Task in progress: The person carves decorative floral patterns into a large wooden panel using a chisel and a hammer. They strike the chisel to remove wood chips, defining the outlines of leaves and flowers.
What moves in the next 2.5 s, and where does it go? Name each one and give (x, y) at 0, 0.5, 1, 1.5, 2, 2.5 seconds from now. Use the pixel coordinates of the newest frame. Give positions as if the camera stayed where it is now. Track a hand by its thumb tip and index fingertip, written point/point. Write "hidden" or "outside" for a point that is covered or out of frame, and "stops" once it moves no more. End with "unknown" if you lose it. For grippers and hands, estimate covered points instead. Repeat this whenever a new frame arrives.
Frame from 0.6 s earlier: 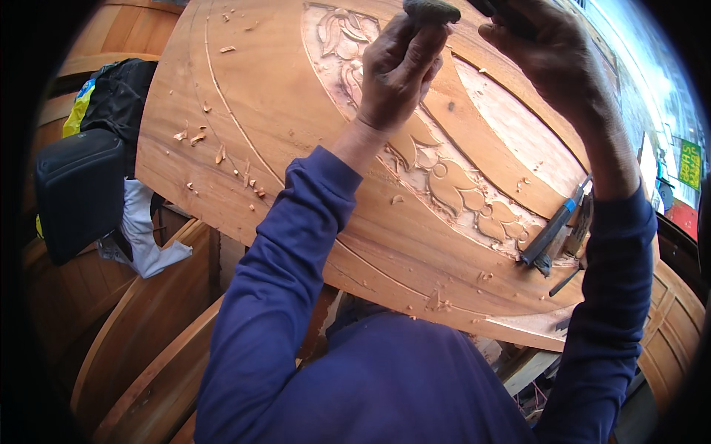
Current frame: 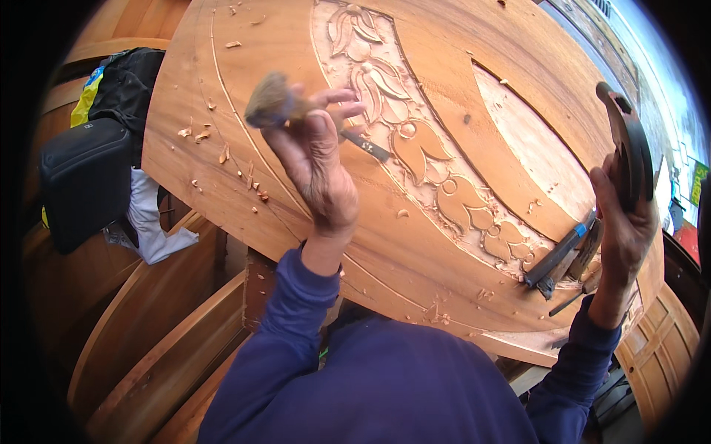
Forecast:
wooden-handled chisel with mushroomed end: (317, 120) (309, 125) (362, 122) (482, 193) (536, 226) (521, 245)
dark metal hammer: (628, 150) (612, 103) (660, 280) (628, 287) (610, 320) (626, 310)
black chisel with blue tape: (564, 246) (564, 246) (564, 246) (564, 246) (564, 246) (603, 246)
left hand: (303, 116)/(292, 86) (306, 121)/(276, 103) (361, 116)/(344, 98) (493, 187)/(476, 140) (557, 261)/(565, 257) (595, 263)/(598, 259)
right hand: (597, 180)/(616, 144) (573, 149)/(590, 109) (635, 279)/(665, 257) (606, 290)/(637, 269) (590, 322)/(600, 313) (608, 311)/(621, 300)

